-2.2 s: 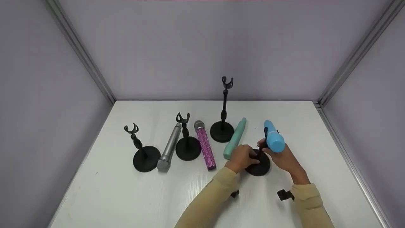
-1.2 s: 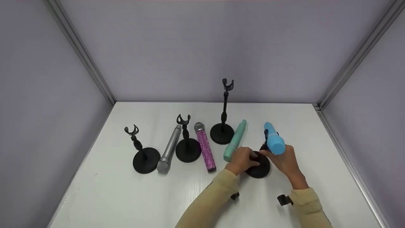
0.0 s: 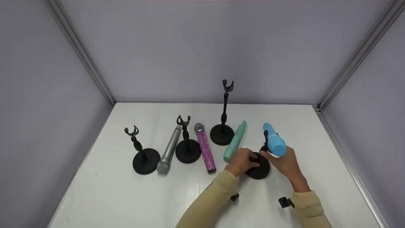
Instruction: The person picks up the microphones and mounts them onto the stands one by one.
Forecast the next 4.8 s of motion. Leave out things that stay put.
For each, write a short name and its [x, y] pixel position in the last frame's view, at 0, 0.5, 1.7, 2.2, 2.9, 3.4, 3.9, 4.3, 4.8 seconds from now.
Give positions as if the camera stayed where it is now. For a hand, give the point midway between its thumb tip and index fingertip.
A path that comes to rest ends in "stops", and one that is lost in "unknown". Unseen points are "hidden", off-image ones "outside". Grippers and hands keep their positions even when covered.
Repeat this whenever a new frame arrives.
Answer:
blue microphone: [273, 139] [275, 139] [275, 137] [275, 137] [275, 137] [275, 137] [275, 137] [274, 136] [278, 128]
right hand: [264, 150] [265, 148] [263, 147] [262, 149] [262, 148] [263, 149] [266, 144] [267, 141] [270, 136]

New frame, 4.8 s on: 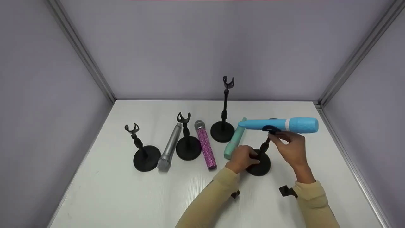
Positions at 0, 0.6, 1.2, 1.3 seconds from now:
blue microphone: [278, 125] [283, 117] stops
left hand: [258, 157] [258, 158] [262, 154] [264, 151]
right hand: [271, 132] [274, 126] stops

